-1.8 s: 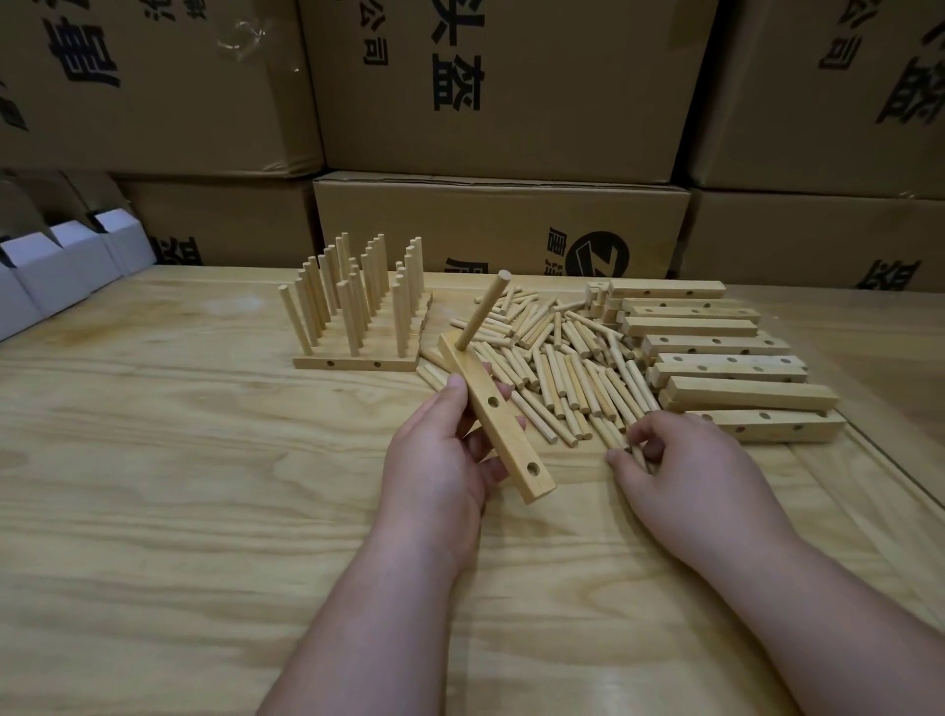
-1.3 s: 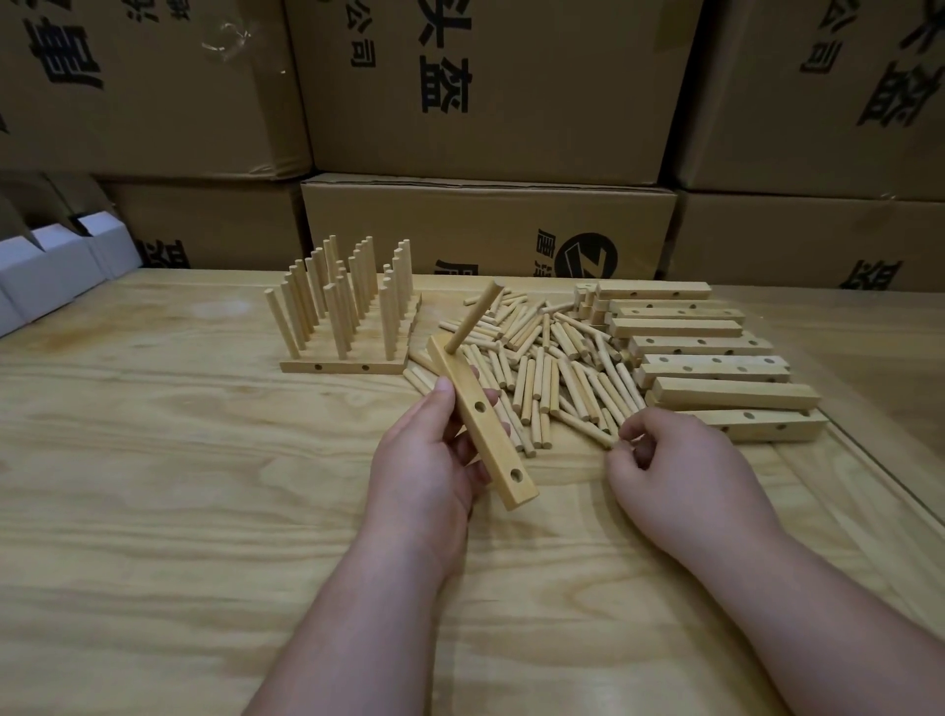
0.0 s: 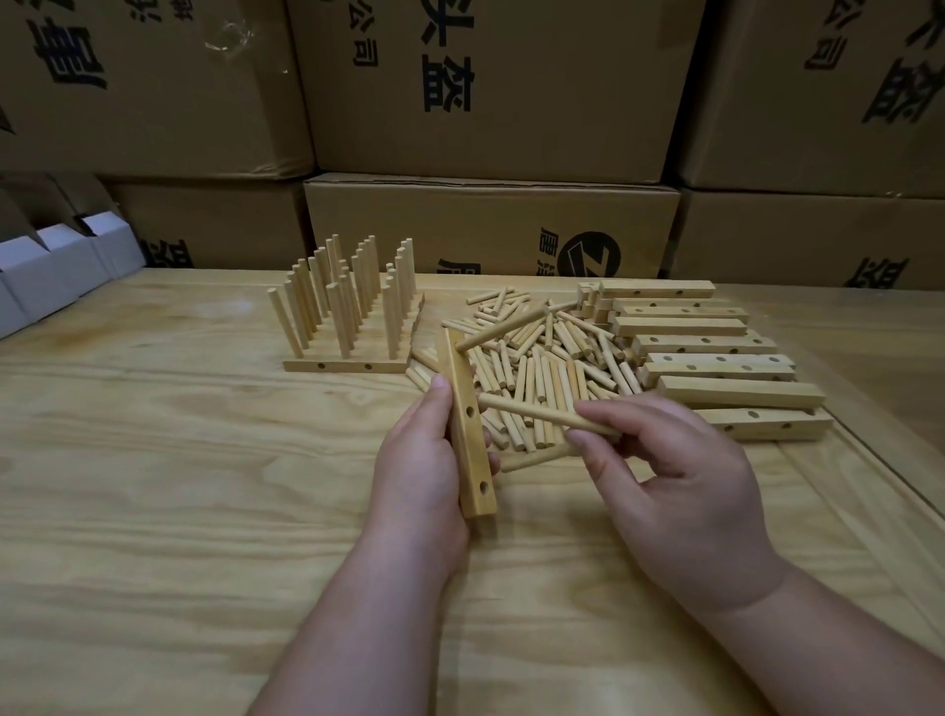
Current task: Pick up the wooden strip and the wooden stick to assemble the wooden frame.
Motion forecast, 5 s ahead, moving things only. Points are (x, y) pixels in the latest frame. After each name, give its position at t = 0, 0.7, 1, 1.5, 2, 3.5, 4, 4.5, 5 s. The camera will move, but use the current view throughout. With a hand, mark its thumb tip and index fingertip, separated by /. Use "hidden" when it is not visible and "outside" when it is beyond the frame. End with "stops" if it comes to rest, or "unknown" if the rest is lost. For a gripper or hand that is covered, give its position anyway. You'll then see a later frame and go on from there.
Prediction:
wooden strip with one peg already fitted: (468, 422) (470, 418) (474, 415) (491, 418) (490, 425) (462, 434) (476, 434) (490, 436) (492, 437)
round wooden stick: (546, 415) (540, 430) (544, 428) (556, 427) (562, 418) (505, 388) (515, 392) (557, 414) (560, 423)
round wooden stick: (537, 458) (571, 542) (580, 541) (598, 535) (576, 512) (536, 461) (544, 470) (570, 498) (570, 506)
left hand: (443, 372)/(483, 379) (453, 367)/(482, 381) (473, 367)/(484, 370) (493, 370)/(504, 383) (476, 372)/(510, 391) (429, 388)/(470, 393) (449, 390)/(489, 397) (473, 387)/(499, 393) (475, 384)/(523, 390)
right hand: (578, 435)/(578, 405) (566, 451)/(555, 427) (572, 447)/(558, 426) (591, 427)/(578, 442) (587, 429)/(587, 394) (565, 454)/(549, 416) (527, 503)/(524, 513) (618, 412)/(606, 374) (604, 432)/(584, 404)

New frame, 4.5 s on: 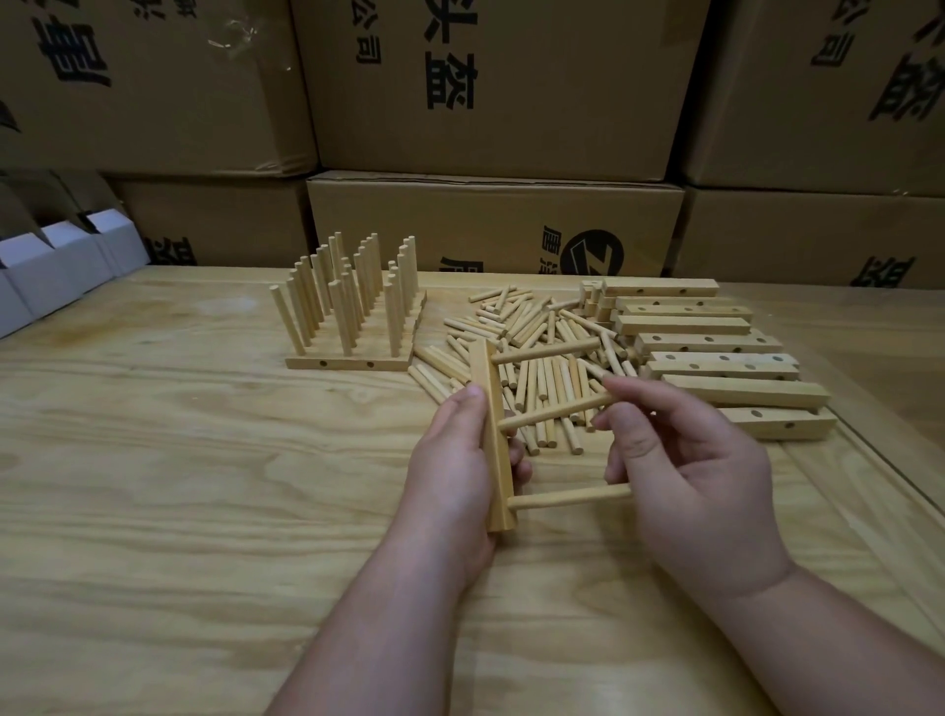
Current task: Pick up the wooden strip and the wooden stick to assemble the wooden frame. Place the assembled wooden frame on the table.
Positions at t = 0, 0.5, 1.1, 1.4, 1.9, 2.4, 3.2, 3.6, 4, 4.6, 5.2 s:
wooden strip with one peg already fitted: (492, 434) (494, 435) (499, 432) (476, 418) (397, 396) (327, 381) (311, 374) (403, 362) (387, 358) hidden hidden
round wooden stick: (558, 412) (561, 421) (567, 422) (516, 367) (399, 333) (331, 328) (303, 313) (410, 291) (408, 288) hidden hidden
round wooden stick: (571, 496) (571, 504) (578, 505) (565, 431) (475, 338) (386, 333) (369, 325) (436, 319) (384, 313) hidden hidden
left hand: (474, 384)/(500, 391) (477, 382)/(524, 388) (487, 379)/(518, 386) (438, 380)/(476, 369) (360, 402)/(377, 377) (314, 430)/(311, 416) (325, 387)/(359, 378) (399, 357)/(432, 366) (373, 396)/(421, 377) unknown
right hand: (620, 410)/(607, 372) (605, 431)/(586, 403) (610, 421)/(596, 421) (640, 407)/(621, 398) (449, 402)/(458, 379) (377, 379)/(384, 378) (352, 388)/(357, 378) (415, 309)/(391, 302) (406, 303)/(395, 307) unknown

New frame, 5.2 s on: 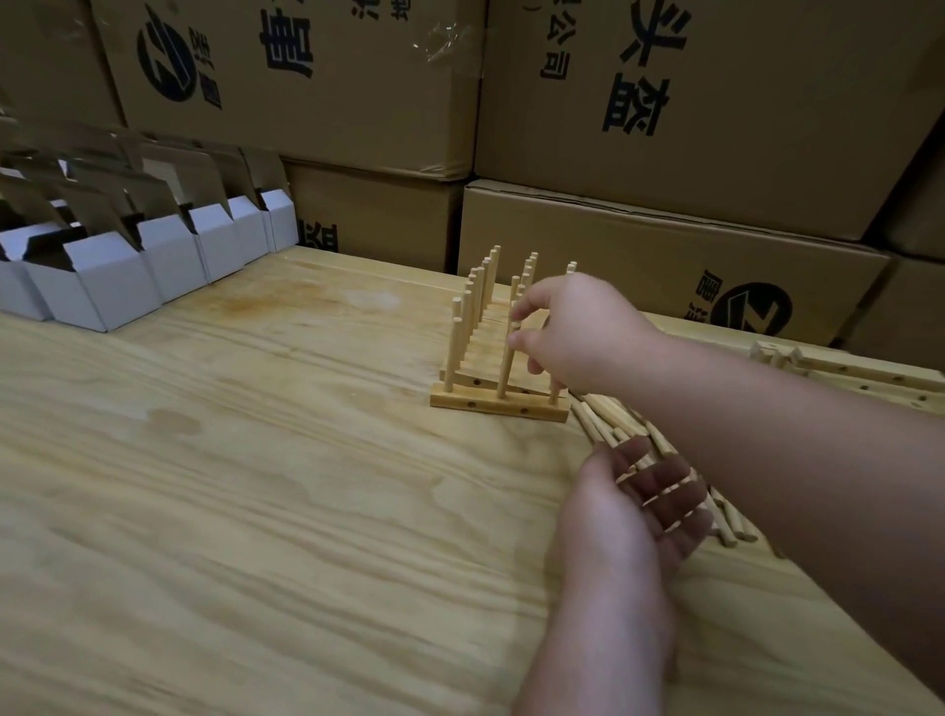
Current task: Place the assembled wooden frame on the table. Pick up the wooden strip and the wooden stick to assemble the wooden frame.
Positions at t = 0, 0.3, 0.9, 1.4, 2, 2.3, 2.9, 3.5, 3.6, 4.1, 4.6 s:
wooden strip with holes: hidden hidden hidden hidden outside outside outside (733, 480) (716, 475) (692, 479) (657, 528)
round wooden stick: hidden hidden hidden hidden hidden hidden hidden hidden hidden (804, 540) (872, 527)

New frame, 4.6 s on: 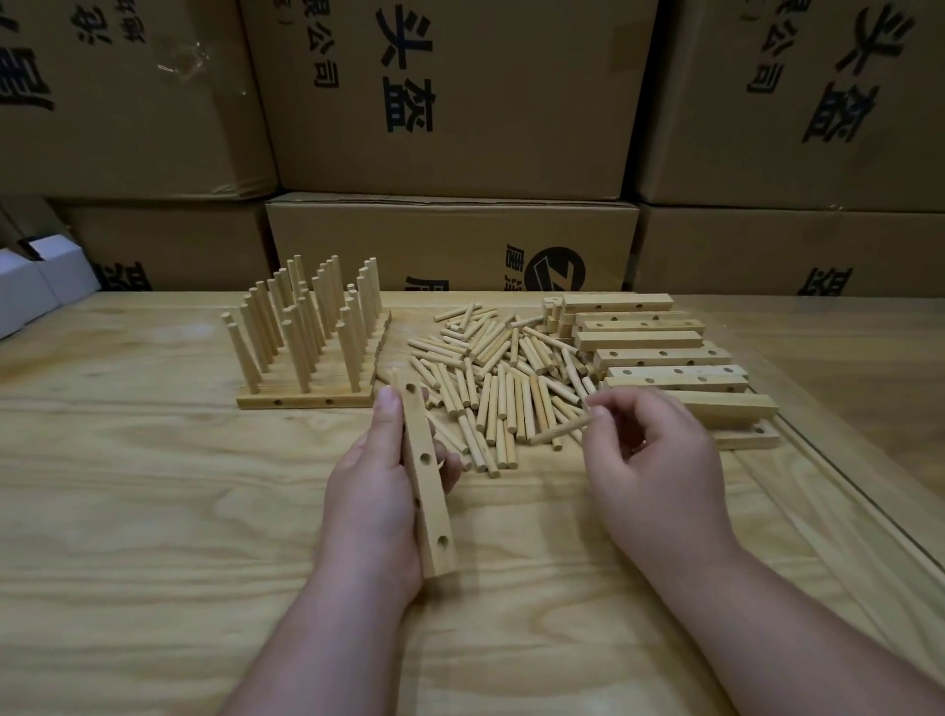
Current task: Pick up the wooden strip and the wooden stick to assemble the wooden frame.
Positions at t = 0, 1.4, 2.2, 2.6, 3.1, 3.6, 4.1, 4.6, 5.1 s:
wooden strip with holes: (425, 478) (457, 500) (462, 518) (466, 523) (472, 498) (431, 472) (419, 469) (441, 471) (450, 474)
round wooden stick: (565, 428) (530, 408) (532, 442) (532, 447) (559, 432) (468, 361) (429, 355) (483, 367) (515, 387)
round wooden stick: hidden hidden hidden hidden hidden hidden (537, 457) (514, 434) (509, 463)
left hand: (393, 387)/(436, 404) (470, 397)/(487, 419) (492, 415)/(504, 448) (505, 426)/(512, 457) (478, 414)/(508, 454) (409, 401)/(460, 412) (386, 402)/(438, 408) (413, 399)/(458, 409) (437, 395)/(468, 422)
right hand: (595, 412)/(584, 408) (592, 408)/(575, 388) (532, 448)/(521, 431) (543, 443)/(529, 461) (556, 414)/(553, 391) (503, 494)/(487, 458) (540, 466)/(539, 454) (534, 447)/(523, 443) (514, 474)/(505, 455)

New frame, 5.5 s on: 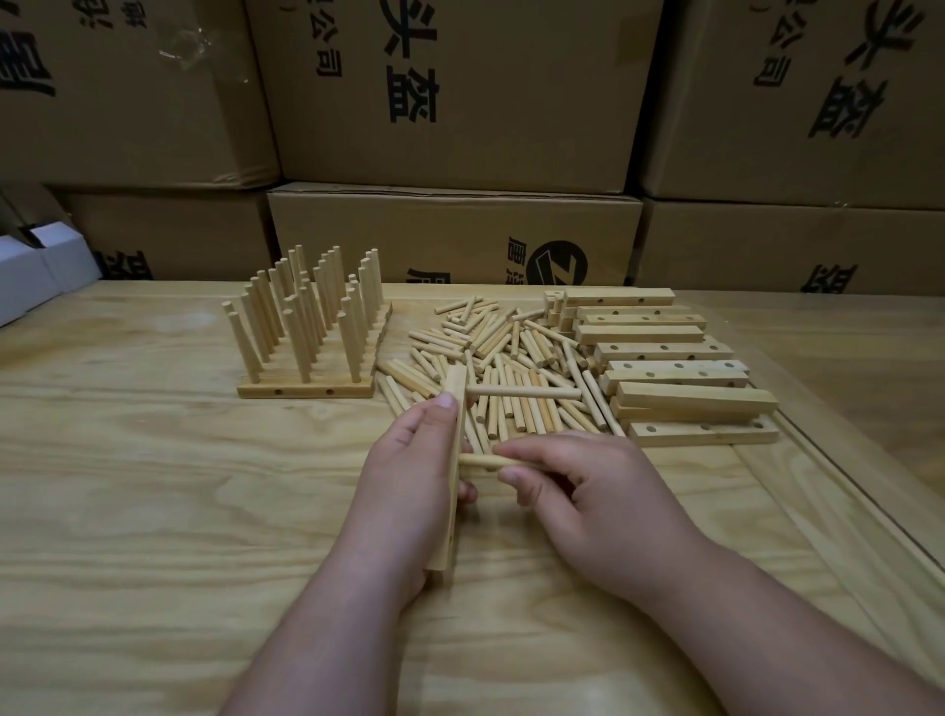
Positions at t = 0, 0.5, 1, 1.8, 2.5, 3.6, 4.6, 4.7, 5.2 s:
wooden strip with holes: (449, 468) (450, 469) (459, 475) (456, 471) (478, 426) (420, 414) (434, 416) (441, 416) (443, 422)
round wooden stick: (523, 391) (523, 390) (528, 395) (527, 394) (557, 362) (430, 308) (482, 325) (497, 332) (500, 336)
round wooden stick: (502, 464) (502, 465) (501, 468) (503, 467) (546, 427) (441, 358) (493, 382) (505, 391) (510, 400)
round wooden stick: hidden hidden hidden hidden hidden (532, 458) (496, 458) (501, 460) (518, 474)
left hand: (442, 388)/(473, 415) (439, 393)/(477, 421) (450, 400)/(474, 438) (447, 397)/(480, 447) (454, 398)/(496, 435) (396, 398)/(445, 399) (409, 384)/(454, 408) (419, 383)/(461, 418) (434, 391)/(480, 430)
right hand: (507, 469)/(491, 447) (506, 468)/(486, 452) (503, 467)/(487, 459) (500, 465)/(485, 468) (533, 423)/(546, 397) (575, 423)/(568, 434) (543, 422)/(533, 419) (546, 420)/(535, 417) (505, 464)/(513, 470)

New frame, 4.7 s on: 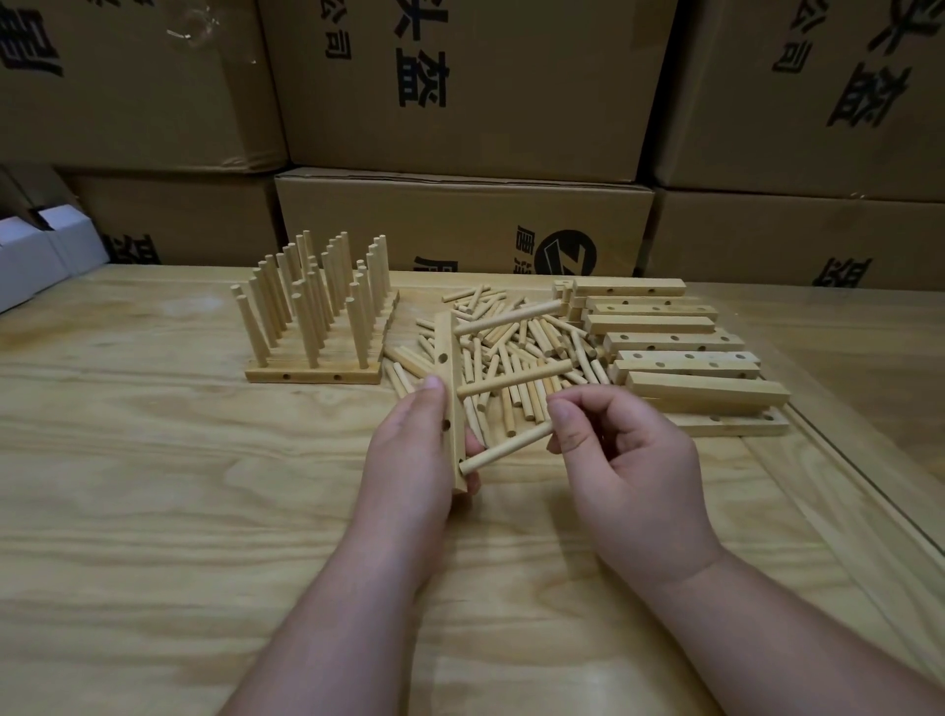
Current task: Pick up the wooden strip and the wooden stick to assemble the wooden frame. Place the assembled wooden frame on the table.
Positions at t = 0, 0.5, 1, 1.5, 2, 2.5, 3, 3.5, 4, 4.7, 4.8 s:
wooden strip with holes: (450, 402) (452, 407) (449, 407) (457, 408) (451, 406) (437, 400) (479, 393) (334, 347) hidden hidden hidden
round wooden stick: (508, 317) (511, 322) (510, 329) (520, 331) (515, 326) (477, 308) (468, 290) (280, 260) hidden hidden hidden
round wooden stick: (515, 378) (520, 387) (515, 395) (525, 399) (521, 394) (502, 370) (521, 339) (351, 284) hidden hidden hidden
round wooden stick: (511, 446) (528, 460) (515, 473) (524, 476) (520, 474) (530, 442) (576, 387) (421, 306) hidden hidden hidden
left hand: (429, 368)/(471, 404) (444, 376)/(489, 417) (429, 375)/(489, 387) (437, 376)/(502, 387) (427, 373)/(502, 394) (430, 372)/(470, 376) (493, 397)/(497, 383) (509, 431)/(535, 427) unknown
right hand: (557, 406)/(546, 403) (515, 451)/(523, 456) (489, 481)/(480, 465) (498, 483)/(485, 474) (492, 481)/(478, 470) (526, 426)/(540, 391) (577, 381)/(560, 385) (420, 301)/(404, 316) unknown

